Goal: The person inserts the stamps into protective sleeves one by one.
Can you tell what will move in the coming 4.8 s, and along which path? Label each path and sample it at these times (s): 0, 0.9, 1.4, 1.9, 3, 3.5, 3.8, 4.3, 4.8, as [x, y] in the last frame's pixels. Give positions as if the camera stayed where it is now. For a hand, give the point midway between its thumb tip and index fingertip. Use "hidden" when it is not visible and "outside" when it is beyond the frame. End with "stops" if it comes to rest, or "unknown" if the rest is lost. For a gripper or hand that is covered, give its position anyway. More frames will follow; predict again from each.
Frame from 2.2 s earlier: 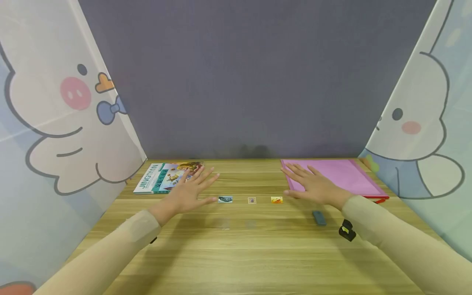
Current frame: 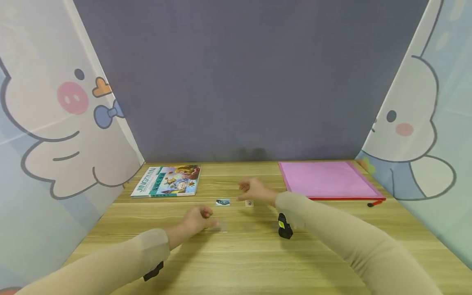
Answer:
blue-green postage stamp: [223, 202] [222, 202] [222, 202] [222, 202] [221, 204] [219, 203] [220, 200] [226, 194] [234, 179]
clear plastic stamp sleeve: [220, 227] [219, 226] [218, 225] [218, 223] [220, 227] [219, 225] [219, 218] [222, 203] [225, 189]
left hand: [213, 224] [212, 229] [212, 230] [212, 231] [215, 231] [216, 228] [215, 221] [216, 207] [221, 189]
right hand: [236, 194] [225, 204] [225, 207] [224, 208] [223, 209] [220, 212] [222, 208] [228, 196] [236, 184]

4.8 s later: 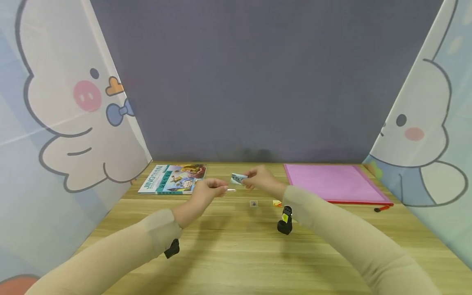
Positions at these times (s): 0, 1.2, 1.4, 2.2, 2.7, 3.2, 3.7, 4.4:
blue-green postage stamp: [238, 179] [253, 168] [253, 170] stops
clear plastic stamp sleeve: [229, 188] [236, 170] [236, 170] [238, 169] [238, 169] [239, 169] [240, 170] [245, 174]
left hand: [226, 188] [233, 174] [234, 174] [237, 175] [237, 174] [239, 175] [240, 174] [243, 173]
right hand: [241, 184] [256, 172] [255, 174] stops

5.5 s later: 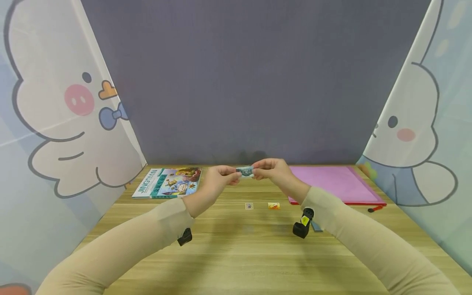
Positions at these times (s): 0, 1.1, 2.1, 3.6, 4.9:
blue-green postage stamp: [245, 171] [248, 169] [247, 171] [245, 174] [230, 183]
clear plastic stamp sleeve: [243, 172] [248, 170] [247, 171] [245, 174] [229, 183]
left hand: [240, 174] [242, 172] [240, 173] [238, 176] [220, 182]
right hand: [251, 171] [256, 169] [255, 169] [253, 171] [235, 181]

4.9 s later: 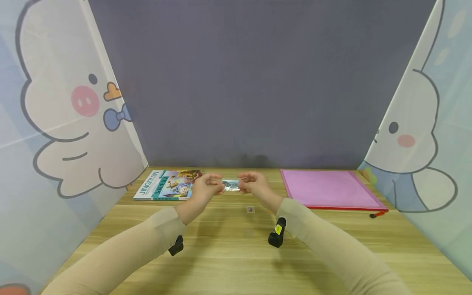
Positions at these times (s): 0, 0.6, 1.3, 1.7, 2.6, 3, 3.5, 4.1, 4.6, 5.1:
blue-green postage stamp: [232, 185] [226, 189] [220, 201] [219, 209] stops
clear plastic stamp sleeve: [231, 185] [226, 189] [220, 201] [219, 209] stops
left hand: [222, 184] [217, 188] [213, 204] [211, 211] [209, 215] [208, 216] [209, 215] [209, 218] [208, 218] [214, 214]
right hand: [236, 183] [229, 192] [224, 204] [223, 213] [223, 211] [224, 210] [224, 210] [234, 201] [247, 198] [253, 202]

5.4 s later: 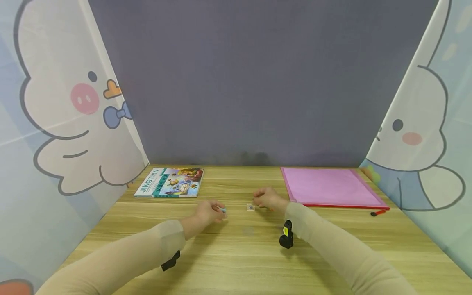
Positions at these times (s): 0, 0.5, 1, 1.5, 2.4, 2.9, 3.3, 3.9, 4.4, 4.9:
small beige postage stamp: [251, 207] [250, 207] [250, 207] [250, 207] [251, 206] [253, 204] [253, 197] [257, 184] [260, 175] [258, 170]
small clear plastic stamp sleeve: [249, 231] [249, 231] [249, 231] [249, 232] [249, 231] [246, 228] [244, 216] [245, 198] [244, 183] [245, 176]
left hand: [224, 218] [239, 229] [245, 234] [247, 235] [247, 239] [246, 234] [244, 218] [246, 202] [247, 187] [246, 179]
right hand: [253, 203] [251, 209] [251, 210] [251, 212] [251, 213] [251, 210] [251, 202] [258, 187] [260, 177] [259, 173]

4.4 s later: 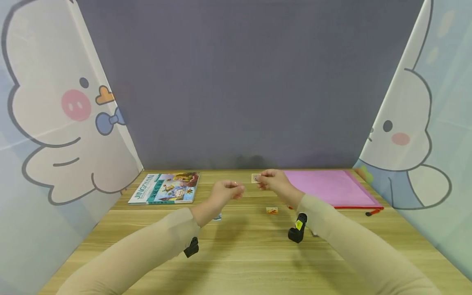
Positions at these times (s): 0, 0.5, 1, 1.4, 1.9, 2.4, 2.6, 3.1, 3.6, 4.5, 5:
small clear plastic stamp sleeve: [240, 187] [241, 179] [242, 178] [241, 178] [242, 177] [242, 177] [243, 177] [244, 178] [246, 179] [247, 180] [250, 179]
left hand: [243, 190] [243, 182] [243, 179] [243, 179] [244, 180] stops

